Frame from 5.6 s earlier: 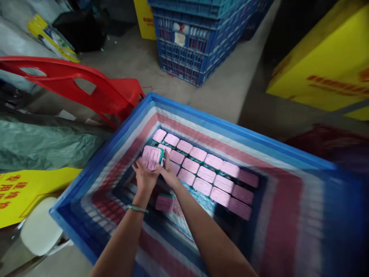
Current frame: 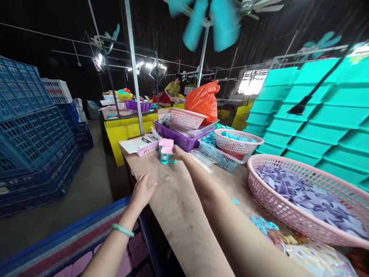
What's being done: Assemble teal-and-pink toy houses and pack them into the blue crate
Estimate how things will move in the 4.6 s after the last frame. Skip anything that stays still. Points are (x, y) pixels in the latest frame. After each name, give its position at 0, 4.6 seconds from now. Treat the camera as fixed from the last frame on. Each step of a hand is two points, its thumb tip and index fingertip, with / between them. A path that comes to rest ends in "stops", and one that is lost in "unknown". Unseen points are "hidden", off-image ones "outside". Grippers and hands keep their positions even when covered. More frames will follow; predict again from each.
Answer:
teal-and-pink toy house: (167, 151) outside
left hand: (154, 183)/(152, 174) outside
right hand: (169, 146)/(171, 144) outside

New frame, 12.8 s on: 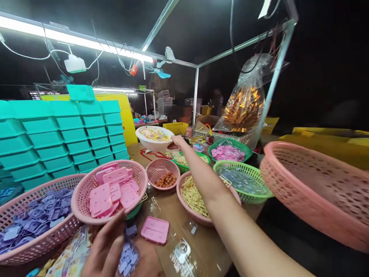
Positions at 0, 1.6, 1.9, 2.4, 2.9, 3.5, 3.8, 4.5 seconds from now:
white plastic bowl of small parts: (155, 137) (189, 225) (189, 226) (195, 218) (197, 218) (178, 221) (177, 221) (166, 214)
handful of colourful small-part packets: hidden (189, 228) (200, 211) (261, 182) (277, 195) (280, 226) stops
left hand: (122, 226)/(121, 211) (186, 243)/(185, 225) (184, 244)/(181, 224) (188, 245)/(185, 222) (191, 244)/(185, 218) (178, 249)/(175, 233) (172, 249)/(168, 232) (167, 243)/(162, 232)
right hand: (166, 136)/(167, 139) (194, 219)/(177, 199) (195, 196)/(185, 178) (252, 173)/(250, 163) (238, 173)/(235, 166) (178, 230)/(168, 206) (186, 206)/(178, 194) (171, 239)/(159, 214)

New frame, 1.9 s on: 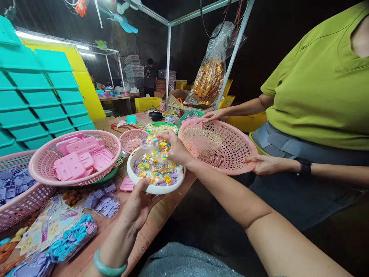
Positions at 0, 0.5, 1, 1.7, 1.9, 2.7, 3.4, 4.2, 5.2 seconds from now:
white plastic bowl of small parts: (156, 168) (161, 164) (163, 164) (146, 166) (146, 168) (137, 165) (137, 173) (115, 199) (103, 209)
handful of colourful small-part packets: (159, 146) (205, 132) (208, 132) (206, 146) stops
left hand: (152, 178)/(151, 170) (156, 180)/(154, 169) (157, 179)/(154, 167) (148, 183)/(145, 176) (143, 185)/(140, 177) (139, 183)/(135, 178) (136, 192)/(132, 183) (105, 231)/(103, 214) (96, 234)/(90, 225)
right hand: (161, 149)/(152, 136) (202, 130)/(202, 123) (192, 128)/(191, 124) (149, 176)/(140, 162) (155, 159)/(148, 152) (144, 184)/(133, 170) (136, 183)/(126, 173) (115, 226)/(104, 218) (108, 235)/(98, 232)

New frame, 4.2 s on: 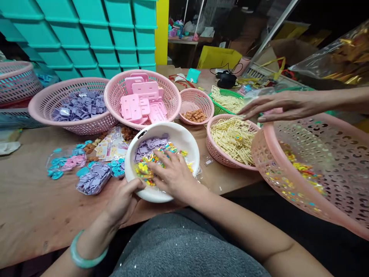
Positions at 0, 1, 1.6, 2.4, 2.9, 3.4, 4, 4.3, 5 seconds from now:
white plastic bowl of small parts: (163, 161) (151, 166) (169, 197) (159, 199) (198, 158) (179, 178) (166, 192) stops
clear bag of purple parts: (94, 178) (94, 178) (94, 178) (214, 133) (343, 135) outside hidden hidden hidden
handful of colourful small-part packets: hidden hidden hidden hidden hidden hidden (151, 194) (163, 177) (196, 139)
left hand: (149, 185)/(147, 165) (143, 187)/(136, 169) (99, 194)/(72, 185) (205, 153)/(198, 115) (307, 156)/(305, 125) (266, 137)/(267, 111) (130, 182)/(133, 177) (99, 209)/(91, 196) (167, 154)/(172, 155)
right hand: (154, 180)/(147, 168) (148, 186)/(141, 179) (183, 166)/(179, 154) (169, 214)/(159, 188) outside unknown

